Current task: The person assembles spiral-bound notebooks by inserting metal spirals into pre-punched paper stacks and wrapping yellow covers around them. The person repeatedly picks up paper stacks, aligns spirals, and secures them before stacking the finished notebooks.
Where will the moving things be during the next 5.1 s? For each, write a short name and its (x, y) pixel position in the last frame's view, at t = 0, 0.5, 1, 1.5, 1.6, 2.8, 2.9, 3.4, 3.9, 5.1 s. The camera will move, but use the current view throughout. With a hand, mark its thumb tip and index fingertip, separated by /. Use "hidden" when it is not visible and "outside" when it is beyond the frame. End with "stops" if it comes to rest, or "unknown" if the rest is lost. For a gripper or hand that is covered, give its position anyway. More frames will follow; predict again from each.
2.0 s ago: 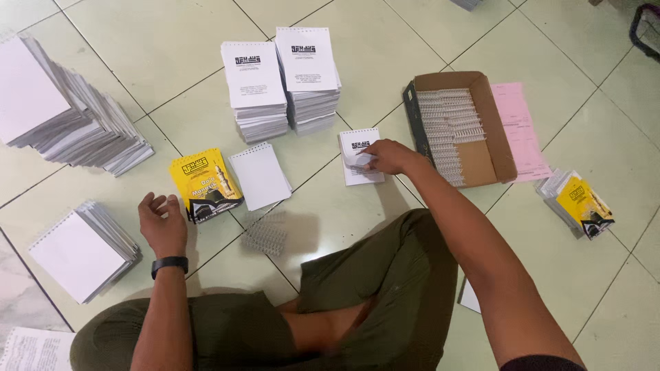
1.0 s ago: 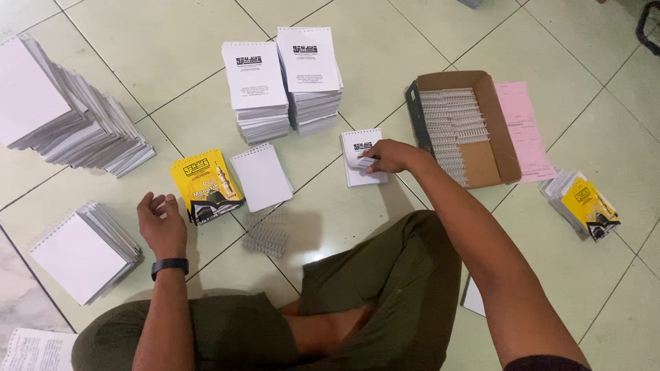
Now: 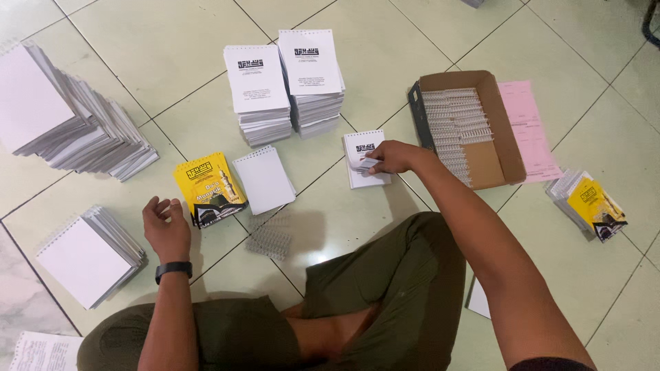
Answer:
left hand: (173, 202)/(155, 199) (172, 202)/(155, 199) (169, 200)/(149, 197) (364, 196)/(366, 183) (362, 191)/(366, 176) (360, 179)/(363, 176) (361, 182)/(363, 178) (359, 178)/(372, 170) (357, 178)/(360, 168) (365, 164)/(355, 157)

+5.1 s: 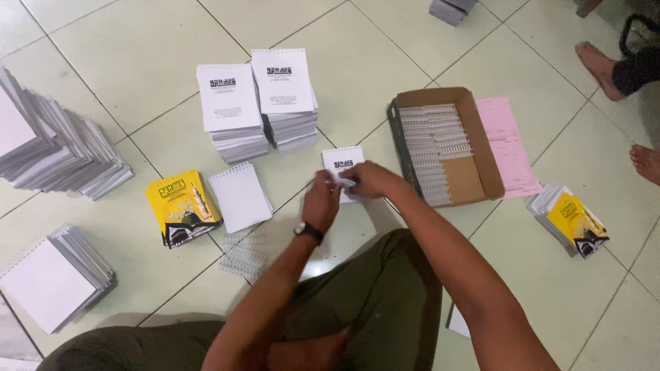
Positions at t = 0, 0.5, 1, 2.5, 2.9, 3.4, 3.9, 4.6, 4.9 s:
stack of punched notebook pages: (343, 169) (358, 157) (293, 212) (232, 238) (90, 243) (84, 242) (92, 242) (87, 236) (106, 244)
yellow printed cover: (184, 207) (184, 207) (184, 207) (184, 207) (183, 201) (190, 193) (190, 187) (159, 213) (134, 233)
left hand: (341, 184)/(330, 177) (348, 206)/(345, 196) (287, 210)/(281, 198) (225, 243)/(211, 226) (81, 241)/(61, 230) (71, 236)/(70, 236) (80, 237)/(75, 234) (85, 231)/(102, 218) (90, 233)/(96, 227)
right hand: (348, 190)/(341, 179) (373, 174)/(369, 155) (309, 243)/(329, 188) (254, 250)/(252, 236) (178, 227)/(205, 209) (193, 205)/(205, 217) (192, 201)/(202, 203) (165, 221)/(172, 212) (211, 199)/(227, 187)

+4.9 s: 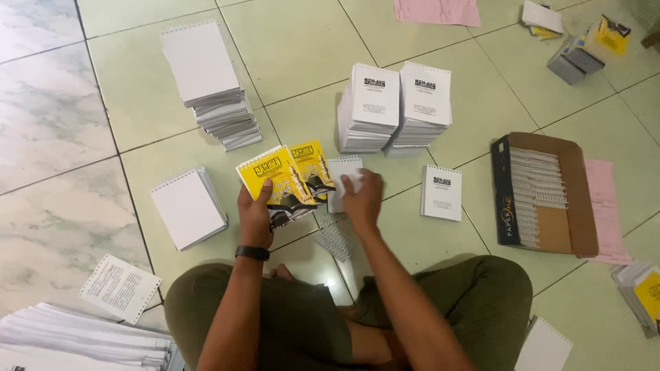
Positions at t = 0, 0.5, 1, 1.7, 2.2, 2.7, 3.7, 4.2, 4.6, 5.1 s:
stack of punched notebook pages: (275, 189) (278, 188) (285, 188) (406, 211) (406, 218) (405, 218) (409, 219) (405, 220) (411, 214) (432, 239)
blank white cover sheet: (344, 182) (354, 184) (374, 170) hidden hidden hidden hidden hidden (407, 214) (426, 237)
left hand: (271, 176)/(270, 172) (277, 176)/(275, 175) (284, 177)/(283, 177) (394, 218)/(394, 201) (397, 223)/(389, 204) (395, 228)/(406, 205) (398, 224)/(386, 199) (397, 223)/(382, 206) (408, 218)/(386, 193) (427, 236)/(401, 186)
right hand: (344, 178)/(359, 171) (369, 191)/(373, 196) (382, 181)/(383, 185) (411, 227)/(418, 214) (409, 234)/(411, 227) (408, 234)/(408, 231) (416, 234)/(454, 211) (411, 234)/(416, 221) (424, 235)/(443, 208) (432, 257)/(468, 218)

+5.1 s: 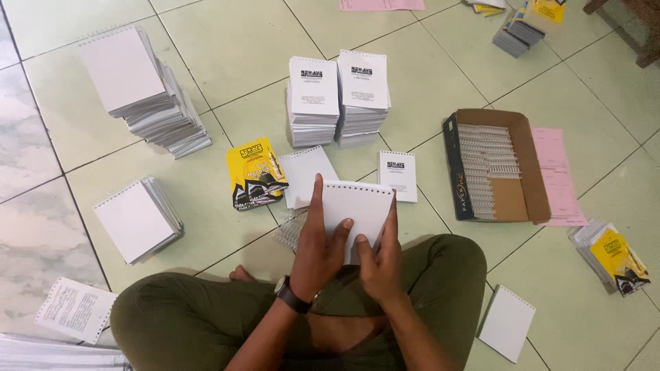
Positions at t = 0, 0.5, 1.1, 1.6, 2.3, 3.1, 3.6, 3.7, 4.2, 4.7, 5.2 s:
stack of punched notebook pages: (356, 218) (344, 222) (231, 181) (240, 185) (255, 196) (313, 245) (309, 253) (308, 252) (309, 253) (312, 258) (313, 262)
blank white cover sheet: (356, 218) (344, 222) (231, 181) (240, 185) (255, 196) (313, 245) (309, 253) (308, 252) (309, 253) (312, 258) (313, 262)
white metal spiral: hidden hidden hidden (307, 230) (359, 223) (375, 230) (338, 224) (334, 218) (337, 221) (342, 234) (345, 240)
left hand: (347, 217)/(316, 170) (334, 222)/(310, 186) (222, 176)/(199, 162) (233, 181)/(208, 164) (247, 186)/(228, 169) (312, 236)/(315, 210) (314, 240)/(319, 213) (314, 240)/(320, 214) (313, 240)/(320, 214) (316, 246)/(324, 222) (317, 249)/(323, 227)
right hand: (360, 237)/(393, 194) (353, 237)/(377, 195) (315, 216)/(311, 211) (307, 228)/(307, 221) (363, 225)/(359, 202) (362, 226)/(359, 222) (333, 223)/(342, 210) (330, 222)/(336, 209) (330, 220)/(332, 203) (325, 238)/(328, 225) (318, 235)/(326, 226)

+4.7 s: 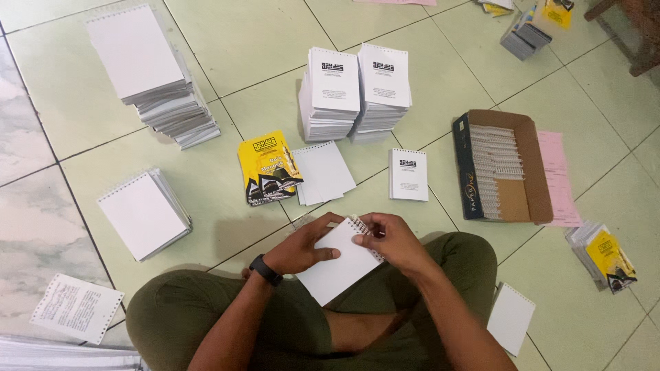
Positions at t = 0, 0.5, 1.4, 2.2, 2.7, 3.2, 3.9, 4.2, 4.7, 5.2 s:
white metal spiral: (367, 236) (371, 243) (369, 230) (366, 232) (363, 230) (360, 228) (360, 223) (362, 223) (358, 229) (359, 224)
left hand: (343, 248)/(350, 224) (345, 252)/(349, 230) (342, 252)/(347, 230) (339, 250)/(345, 228) (338, 250)/(344, 228) (332, 248)/(338, 224) (333, 241)/(337, 217) (334, 245)/(337, 219) (335, 251)/(339, 226) (337, 248)/(342, 223)
right hand: (351, 240)/(352, 226) (344, 237)/(351, 228) (353, 223)/(354, 229) (356, 237)/(358, 233) (358, 238)/(368, 243) (363, 242)/(371, 246) (363, 236)/(373, 235) (365, 233)/(369, 232) (354, 233)/(357, 223) (347, 222)/(351, 218)

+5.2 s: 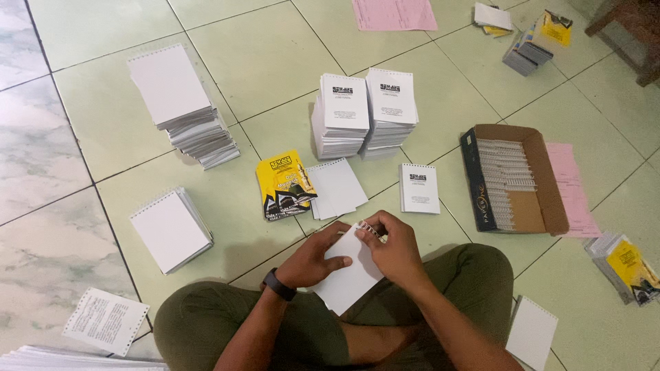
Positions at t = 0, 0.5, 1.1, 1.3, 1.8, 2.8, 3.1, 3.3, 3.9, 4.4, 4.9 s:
stack of punched notebook pages: (348, 269) (345, 258) (344, 259) (344, 260) (352, 267) (352, 268) (342, 259) (337, 255) (309, 244) (158, 231) (165, 225)
blank white cover sheet: (348, 269) (345, 258) (344, 259) (344, 260) (352, 267) (352, 268) (342, 259) (337, 255) (309, 244) (158, 231) (165, 225)
white metal spiral: (371, 231) (364, 225) (365, 228) (364, 230) (372, 236) (376, 236) (366, 230) (363, 227) (332, 212) (143, 203) (154, 197)
left hand: (351, 254)/(356, 230) (342, 248)/(346, 226) (341, 248)/(346, 225) (341, 249)/(346, 225) (352, 256)/(357, 232) (351, 256)/(358, 230) (339, 249)/(347, 224) (334, 245)/(341, 220) (307, 238)/(302, 210) (164, 233)/(121, 233) (246, 211)/(233, 196)
right hand: (360, 230)/(364, 226) (362, 228)/(366, 225) (370, 244)/(379, 242) (375, 245)/(377, 231) (376, 249)/(369, 242) (366, 243)/(371, 240) (365, 248)/(371, 239) (362, 237)/(364, 231) (326, 221)/(331, 212) (362, 247)/(361, 244) (422, 191)/(446, 194)

